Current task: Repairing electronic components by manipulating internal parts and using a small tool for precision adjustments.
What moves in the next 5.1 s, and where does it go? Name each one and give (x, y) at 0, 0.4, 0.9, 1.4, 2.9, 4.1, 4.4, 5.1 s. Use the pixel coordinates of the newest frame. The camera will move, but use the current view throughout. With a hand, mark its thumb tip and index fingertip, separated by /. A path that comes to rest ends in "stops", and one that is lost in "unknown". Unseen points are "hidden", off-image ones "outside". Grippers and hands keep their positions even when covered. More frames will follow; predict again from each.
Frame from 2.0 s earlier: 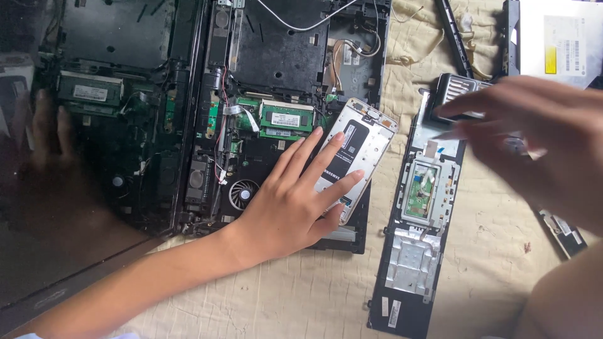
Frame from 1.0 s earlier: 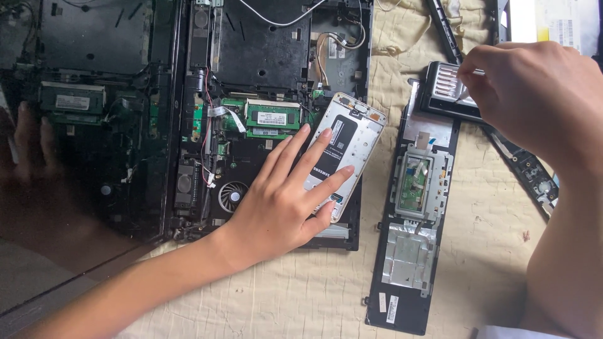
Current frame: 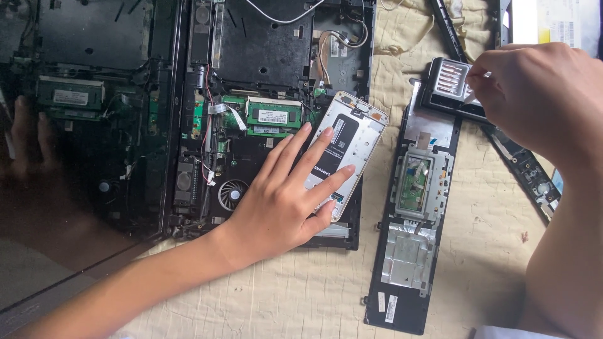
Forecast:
small precision screwdriver: (474, 94) (475, 96) (480, 87) (374, 157) (363, 167) hidden hidden (369, 157)
right hand: (479, 77)/(482, 88) (488, 68)/(482, 84) (482, 72)/(480, 83) (385, 158)/(380, 147) (374, 167)/(403, 177) (378, 156)/(394, 168) (375, 159)/(391, 170) (369, 167)/(378, 153)

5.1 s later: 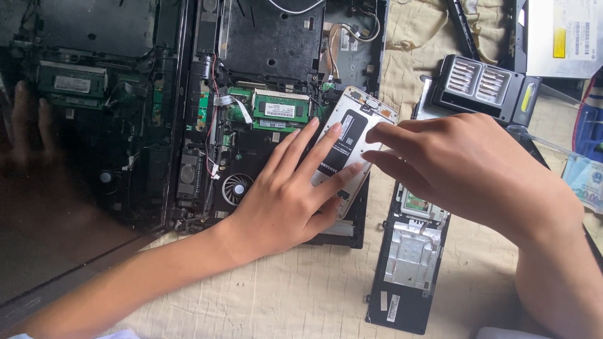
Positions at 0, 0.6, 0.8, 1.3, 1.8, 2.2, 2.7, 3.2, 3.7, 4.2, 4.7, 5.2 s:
small precision screwdriver: (375, 153) (371, 159) (381, 157) (379, 156) (368, 163) (369, 159) (374, 157) (376, 151) (379, 150) (384, 148) (390, 146) (396, 143)
right hand: (375, 162)/(385, 149) (382, 159)/(394, 159) (384, 166)/(377, 152) (375, 166)/(391, 163) (375, 163)/(386, 154) (378, 161)/(383, 155) (386, 163)/(366, 135) (373, 157)/(374, 136) (370, 159)/(384, 146) (369, 155)/(378, 146) (384, 159)/(378, 146) (399, 158)/(388, 140)

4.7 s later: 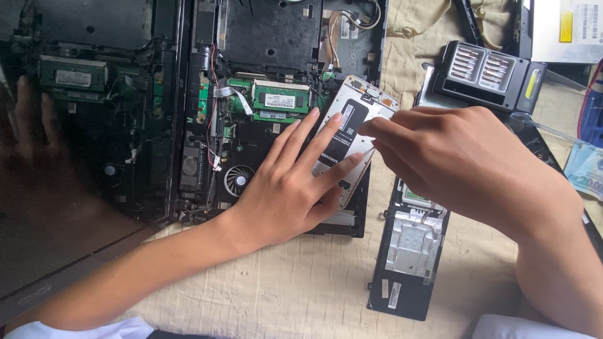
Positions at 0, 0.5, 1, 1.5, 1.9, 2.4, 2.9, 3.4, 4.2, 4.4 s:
opened silver Samsung phone: (351, 137) (351, 137) (352, 137) (353, 138) (353, 139) (349, 138) (345, 138) (343, 136) (348, 144) (351, 160)
small precision screwdriver: (391, 136) (397, 133) (390, 137) (373, 145) hidden hidden hidden hidden (469, 58) (434, 103)
left hand: (341, 185)/(364, 153) (341, 185)/(362, 154) (342, 188)/(363, 156) (338, 186)/(366, 152) (336, 186)/(364, 157) (341, 185)/(357, 152) (344, 189)/(347, 146) (335, 182)/(345, 145) (346, 191)/(350, 153) (347, 198)/(356, 172)
right hand: (385, 149)/(379, 136) (400, 149)/(389, 130) (414, 146)/(401, 150) (386, 149)/(389, 156) (405, 149)/(384, 140) (384, 157)/(380, 151) (487, 99)/(483, 89) (509, 97)/(504, 99) (429, 59)/(438, 60) (398, 106)/(404, 108)

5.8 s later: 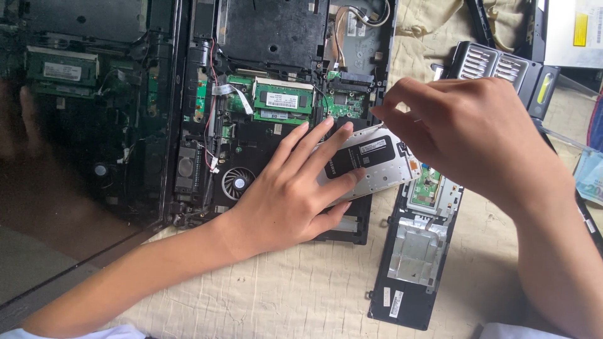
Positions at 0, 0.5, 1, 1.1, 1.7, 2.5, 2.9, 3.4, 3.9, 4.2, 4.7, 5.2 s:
small precision screwdriver: (379, 126) (379, 128) (385, 128) (385, 128) (411, 129) hidden hidden (412, 133) (409, 132) (409, 143) (402, 135) (407, 134)
right hand: (382, 111)/(407, 123) (388, 113)/(364, 99) (396, 119)/(365, 90) (394, 119)/(363, 91) (392, 126)/(364, 102) (387, 122)/(357, 109) (388, 119)/(353, 105) (385, 135)/(373, 116) (382, 137)/(381, 121) (390, 131)/(383, 125) (389, 134)/(376, 112) (380, 134)/(387, 119)

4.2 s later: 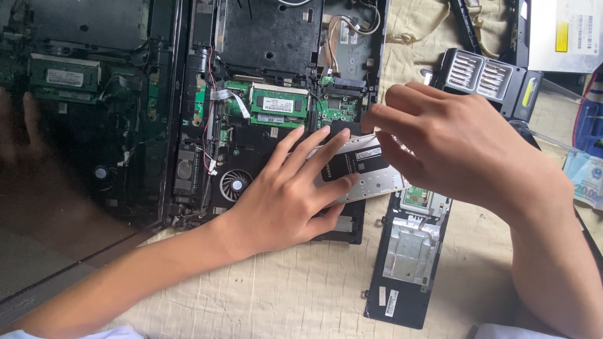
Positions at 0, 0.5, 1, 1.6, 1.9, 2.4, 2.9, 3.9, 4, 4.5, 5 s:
opened silver Samsung phone: (350, 169) (350, 169) (349, 169) (349, 169) (349, 169) (348, 169) (347, 169) (350, 168) (348, 165) (350, 161) (340, 148)
small precision screwdriver: (400, 144) (394, 137) (398, 136) (403, 134) (404, 133) (402, 138) (470, 119) hidden hidden hidden hidden
left hand: (343, 201)/(352, 183) (343, 202)/(351, 184) (342, 203)/(352, 183) (342, 203)/(351, 183) (343, 204)/(352, 183) (344, 203)/(353, 183) (344, 201)/(354, 182) (341, 197)/(351, 178) (340, 196)/(347, 180) (337, 191)/(339, 177) (325, 177)/(340, 153)
right hand: (382, 134)/(375, 127) (381, 136)/(368, 116) (373, 136)/(379, 122) (384, 136)/(367, 113) (386, 134)/(370, 117) (387, 138)/(371, 119) (423, 118)/(428, 115) (400, 147)/(392, 146) (405, 147)/(384, 139) (392, 143)/(387, 133) (407, 138)/(395, 132)

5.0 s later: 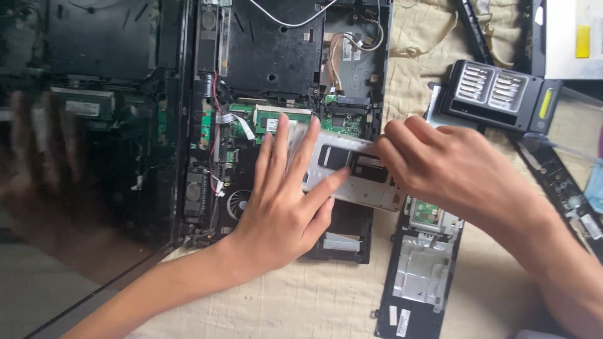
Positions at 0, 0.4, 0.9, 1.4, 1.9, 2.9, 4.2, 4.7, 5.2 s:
opened silver Samsung phone: (345, 168) (332, 151) (335, 157) (358, 167) stops
small precision screwdriver: hidden hidden hidden hidden (446, 153) hidden hidden (387, 155) hidden
left hand: (331, 196)/(346, 173) (337, 196)/(329, 144) (339, 198)/(331, 153) (347, 209)/(347, 158) (361, 242)/(379, 192) (355, 231)/(369, 198) (353, 223)/(369, 200) stops
right hand: (416, 153)/(402, 148) (475, 124)/(450, 112) (481, 102)/(487, 99) (533, 95)/(540, 101) (398, 216)/(430, 184) (376, 165)/(399, 159) (381, 159)/(364, 149) (380, 169)/(386, 149) (380, 162)/(387, 152)

